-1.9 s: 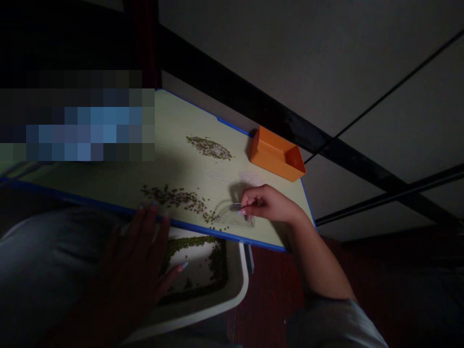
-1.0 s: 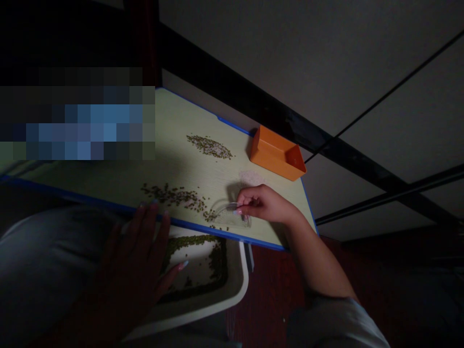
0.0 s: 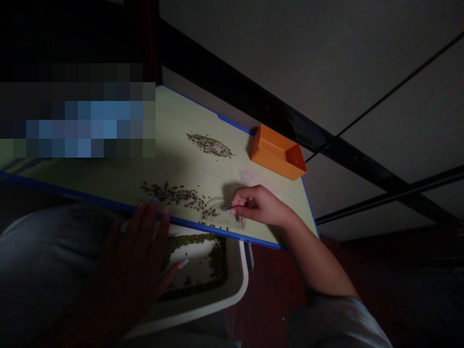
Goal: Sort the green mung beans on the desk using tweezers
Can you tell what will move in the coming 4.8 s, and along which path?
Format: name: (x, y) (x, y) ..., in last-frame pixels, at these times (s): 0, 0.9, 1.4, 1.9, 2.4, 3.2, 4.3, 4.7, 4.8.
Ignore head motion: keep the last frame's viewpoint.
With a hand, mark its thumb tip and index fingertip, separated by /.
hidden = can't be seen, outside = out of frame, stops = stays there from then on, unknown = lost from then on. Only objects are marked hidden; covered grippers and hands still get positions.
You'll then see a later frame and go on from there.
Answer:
clear plastic protractor: (225, 215) (225, 218) (225, 218) (220, 216) (224, 212) (231, 197) (237, 201) (246, 202) (250, 203)
right hand: (229, 214)/(237, 213) (228, 221)/(237, 216) (227, 222)/(236, 216) (222, 216)/(227, 213) (228, 213)/(232, 211) (237, 198)/(243, 198) (245, 195)/(246, 197) (253, 199)/(255, 201) (255, 200)/(257, 202)

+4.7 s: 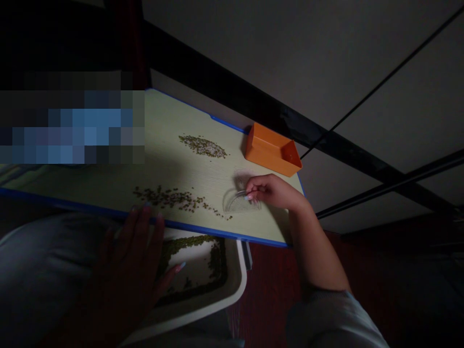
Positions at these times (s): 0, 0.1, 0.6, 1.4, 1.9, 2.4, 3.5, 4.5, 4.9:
clear plastic protractor: (241, 201) (245, 202) (242, 211) (239, 220) (240, 219) (247, 199) (252, 204) (228, 202) (229, 210)
right hand: (248, 199)/(250, 200) (250, 199)/(252, 201) (248, 211)/(254, 210) (246, 223)/(254, 218) (245, 221)/(257, 215) (253, 199)/(261, 198) (257, 205)/(265, 203) (232, 205)/(241, 204) (239, 210)/(248, 208)

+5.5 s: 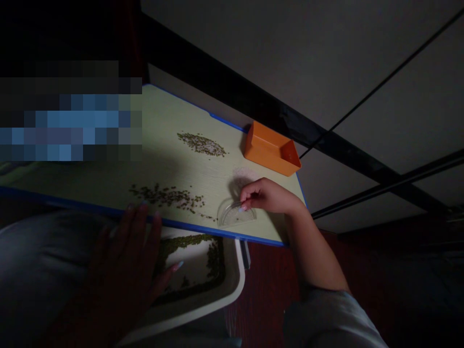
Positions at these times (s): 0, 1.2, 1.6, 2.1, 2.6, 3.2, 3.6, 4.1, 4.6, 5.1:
clear plastic protractor: (236, 215) (223, 206) (241, 207) (236, 212) (236, 214) (232, 216) (231, 216) (237, 201) (228, 213) (232, 216)
right hand: (240, 211)/(245, 210) (226, 210)/(241, 205) (247, 207)/(253, 206) (241, 213)/(249, 212) (241, 216)/(252, 212) (238, 217)/(250, 214) (236, 218)/(250, 215) (241, 205)/(251, 203) (235, 214)/(244, 213) (239, 216)/(247, 214)

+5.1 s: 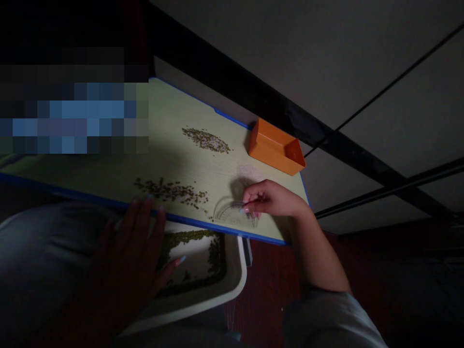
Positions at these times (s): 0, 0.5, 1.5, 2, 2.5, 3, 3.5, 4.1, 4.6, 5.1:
clear plastic protractor: (236, 213) (232, 215) (235, 204) (229, 209) (231, 211) (229, 212) (227, 213) (227, 212) (229, 204) (238, 188)
right hand: (242, 213)/(250, 212) (240, 215)/(250, 214) (241, 206)/(251, 205) (239, 212)/(248, 210) (239, 212)/(249, 210) (237, 213)/(248, 212) (237, 215)/(248, 213) (233, 214)/(245, 212) (233, 207)/(245, 205) (243, 188)/(254, 190)

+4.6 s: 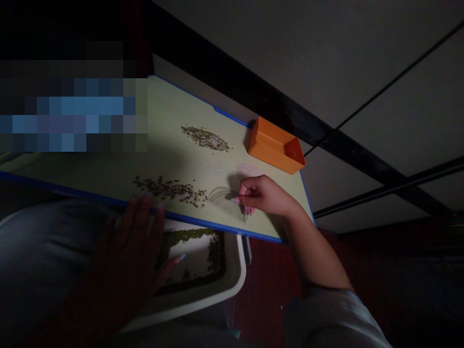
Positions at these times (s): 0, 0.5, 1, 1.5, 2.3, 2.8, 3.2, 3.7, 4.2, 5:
clear plastic protractor: (228, 202) (237, 186) (223, 192) (220, 199) (223, 194) (224, 203) (237, 199) (235, 201) (237, 205) (229, 206)
right hand: (232, 205)/(244, 203) (243, 186)/(253, 189) (228, 194)/(237, 195) (228, 197)/(231, 198) (230, 191)/(232, 193) (231, 198)/(233, 200) (243, 195)/(244, 197) (239, 197)/(242, 199) (240, 202)/(244, 202) (234, 203)/(239, 204)

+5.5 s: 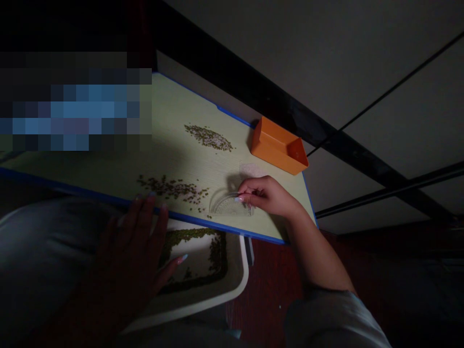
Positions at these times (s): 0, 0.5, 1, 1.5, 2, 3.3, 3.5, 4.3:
clear plastic protractor: (231, 204) (230, 204) (228, 205) (229, 205) (226, 205) (226, 209) (222, 210) (233, 194)
right hand: (237, 201)/(241, 203) (236, 200)/(241, 202) (235, 203)/(239, 203) (235, 202)/(240, 203) (232, 202)/(236, 203) (233, 207)/(238, 207) (229, 210)/(235, 210) (240, 195)/(251, 197)

